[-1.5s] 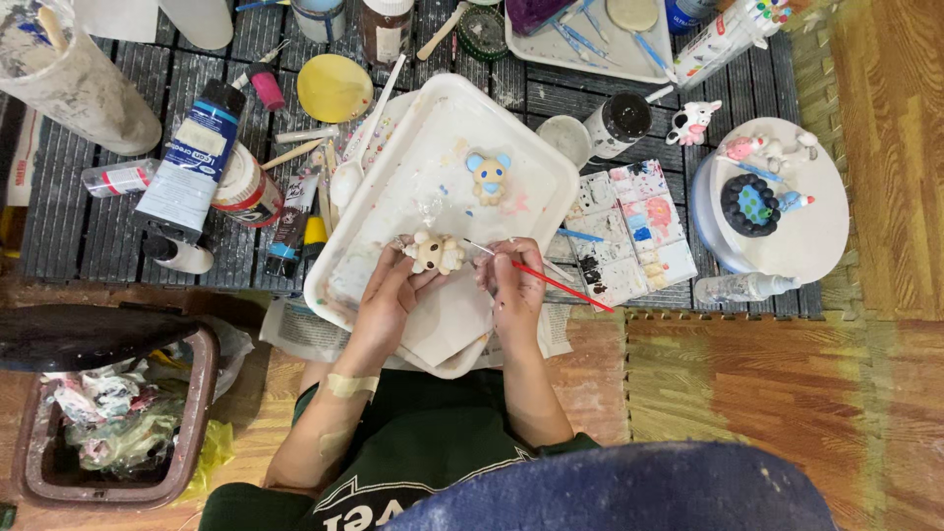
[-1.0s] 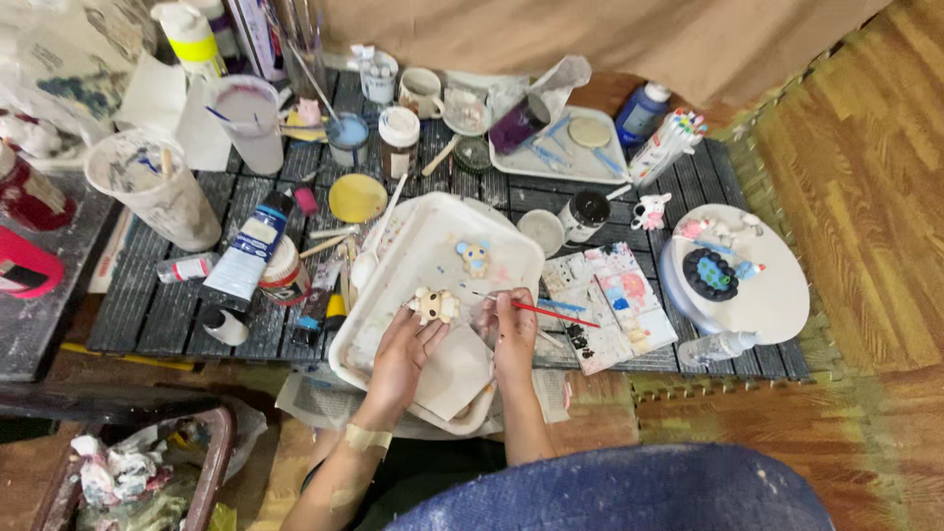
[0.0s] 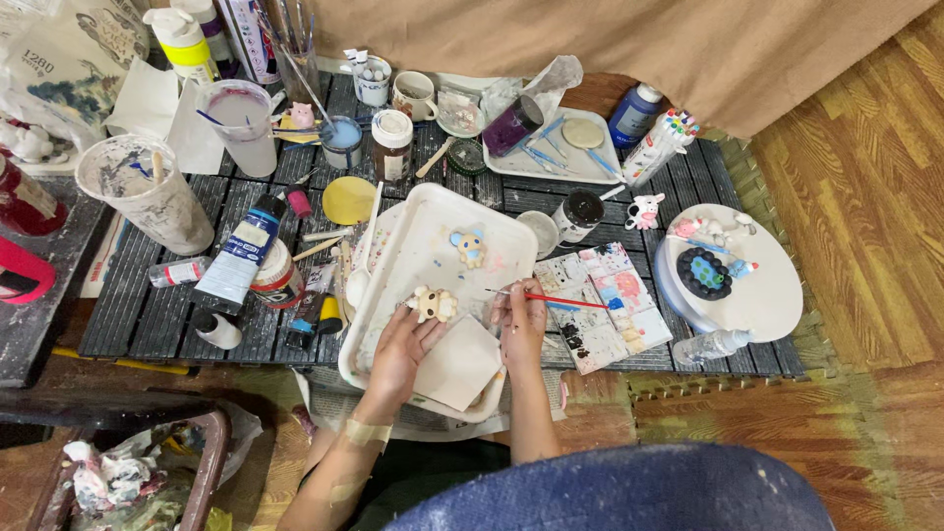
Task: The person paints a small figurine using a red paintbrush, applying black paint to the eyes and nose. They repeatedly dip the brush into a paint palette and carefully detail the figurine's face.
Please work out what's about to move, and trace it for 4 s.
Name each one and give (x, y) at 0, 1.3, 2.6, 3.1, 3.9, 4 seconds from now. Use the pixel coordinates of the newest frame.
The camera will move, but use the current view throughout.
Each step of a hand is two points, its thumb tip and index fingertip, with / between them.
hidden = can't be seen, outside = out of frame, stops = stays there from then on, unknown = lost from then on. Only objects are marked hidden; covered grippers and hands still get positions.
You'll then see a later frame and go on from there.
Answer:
cream figurine with white ears: (432, 305) (452, 335) (450, 338) stops
red paintbrush: (549, 299) (542, 331) stops
left hand: (412, 315)/(411, 305) (434, 352)/(444, 325) stops
right hand: (519, 286)/(516, 288) (491, 325)/(495, 328) (490, 328)/(494, 331) stops

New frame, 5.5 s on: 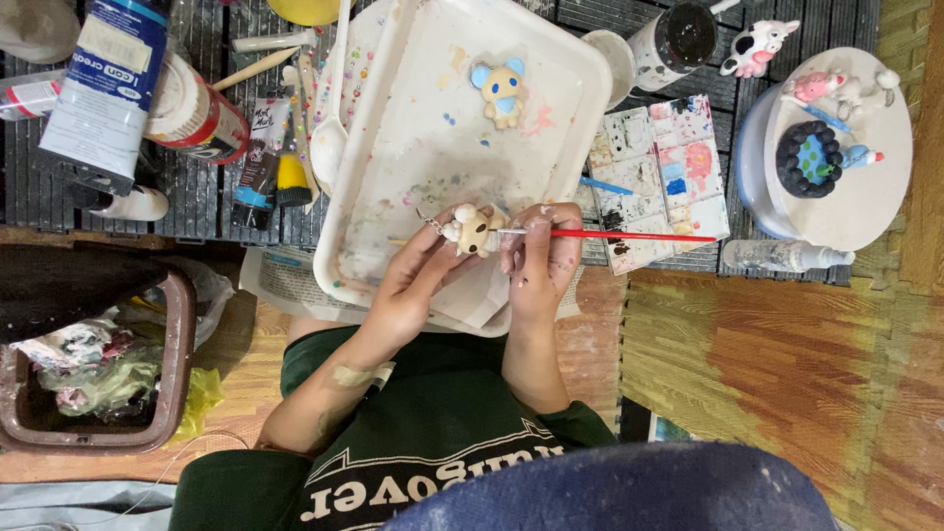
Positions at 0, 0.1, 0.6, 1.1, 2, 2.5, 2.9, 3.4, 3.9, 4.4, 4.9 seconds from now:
cream figurine with white ears: (474, 230) (473, 230) (474, 230) (443, 206) (478, 239) (479, 242) (473, 240) (476, 245) stops
red paintbrush: (608, 235) (604, 235) (615, 229) (599, 246) (608, 276) stops
large paint-stained white tray: (463, 156) (463, 156) (463, 156) (421, 163) (453, 161) stops
left hand: (450, 248)/(465, 209) (451, 249)/(466, 210) (447, 239)/(464, 202) (422, 198)/(444, 173) (453, 245)/(478, 207) (456, 255)/(475, 215) (443, 259)/(473, 209) (455, 258)/(474, 210) (456, 265)/(476, 216) stops
right hand: (541, 220)/(539, 222) (537, 220)/(536, 220) (581, 220)/(577, 216) (543, 215)/(548, 213) (545, 247)/(541, 246) (545, 248)/(540, 245) (544, 252)/(539, 246) (542, 248)/(537, 247) (532, 251)/(530, 245) stops

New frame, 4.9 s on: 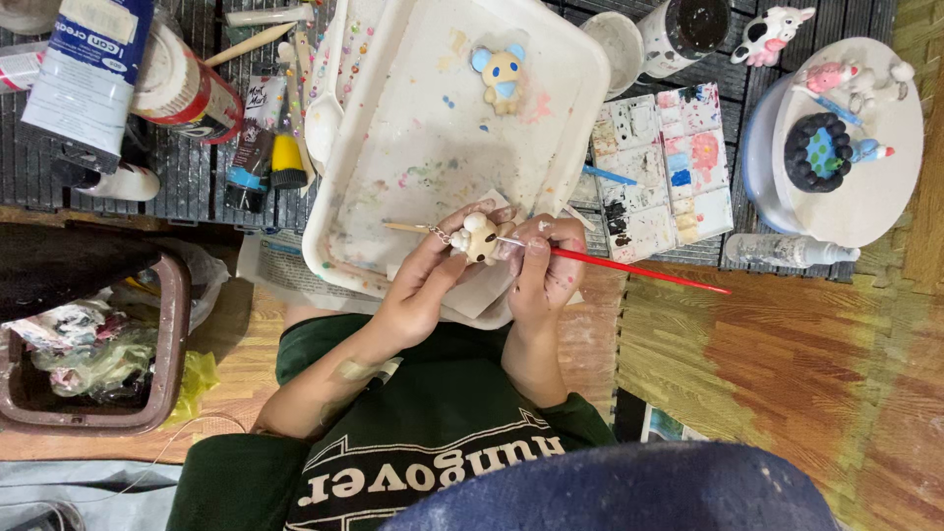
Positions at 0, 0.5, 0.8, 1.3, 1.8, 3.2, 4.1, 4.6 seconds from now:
red paintbrush: (612, 265) (614, 264) (616, 260) (613, 270) (611, 272) (610, 271) (611, 267) (622, 243)
left hand: (458, 257)/(479, 207) (457, 257)/(480, 207) (458, 256)/(478, 206) (455, 255)/(474, 206) (456, 256)/(476, 206) (456, 255)/(479, 207) (457, 256)/(478, 206) (434, 238)/(447, 192)
right hand: (535, 237)/(537, 238) (539, 234)/(539, 237) (549, 235)/(542, 234) (546, 241)/(552, 225) (543, 241)/(549, 227) (539, 240)/(544, 229) (544, 238)/(550, 225) (582, 230)/(579, 221)

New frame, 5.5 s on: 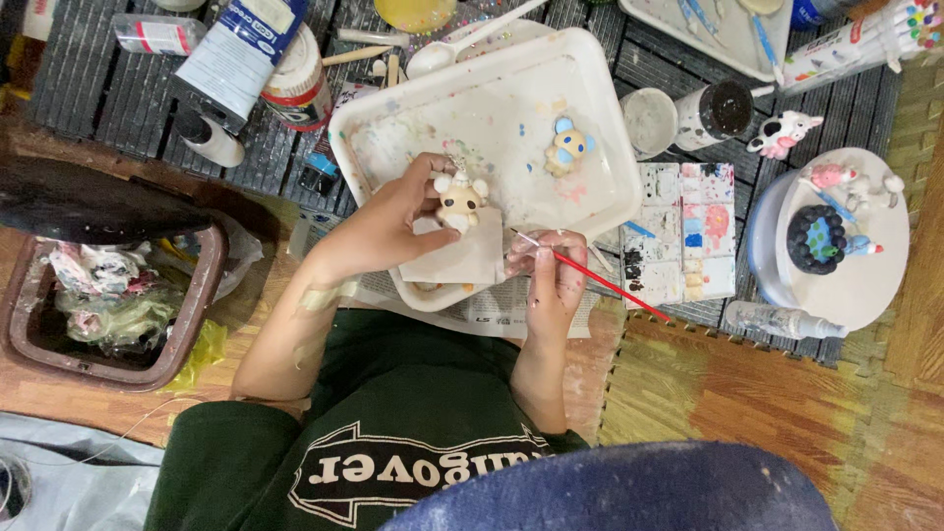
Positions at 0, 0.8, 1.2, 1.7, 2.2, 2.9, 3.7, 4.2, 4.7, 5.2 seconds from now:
cream figurine with white ears: (460, 202) (488, 190) (523, 214) (530, 224) (527, 225) (496, 230) (504, 236) stops
red paintbrush: (590, 274) (717, 331) (732, 336) (705, 304) (715, 315) (634, 268) (650, 237) stops
left hand: (458, 237)/(461, 171) (477, 223)/(477, 168) (511, 242)/(522, 198) (519, 249)/(534, 214) (517, 255)/(531, 218) (482, 259)/(488, 205) (489, 268)/(499, 207) stops
right hand: (545, 247)/(545, 244) (695, 294)/(692, 292) (701, 303)/(697, 305) (664, 292)/(663, 298) (674, 293)/(672, 294) (566, 254)/(561, 240) (561, 237)/(549, 234) stops

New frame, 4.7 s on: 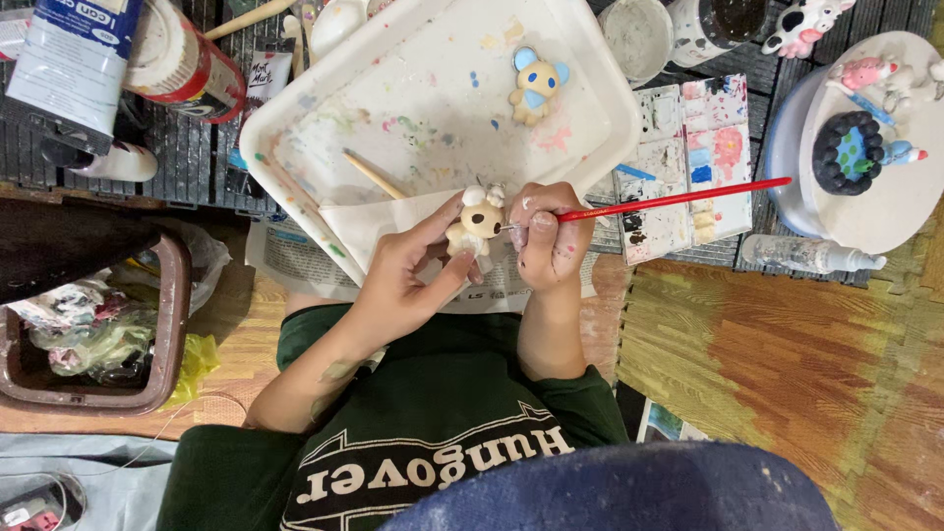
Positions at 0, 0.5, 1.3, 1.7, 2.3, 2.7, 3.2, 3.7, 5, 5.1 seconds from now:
right hand: (540, 216)/(526, 207) (540, 215)/(528, 208) (548, 210)/(532, 209) (550, 210)/(534, 209) (567, 210)/(544, 211) (549, 216)/(530, 212) (553, 216)/(534, 214) stops

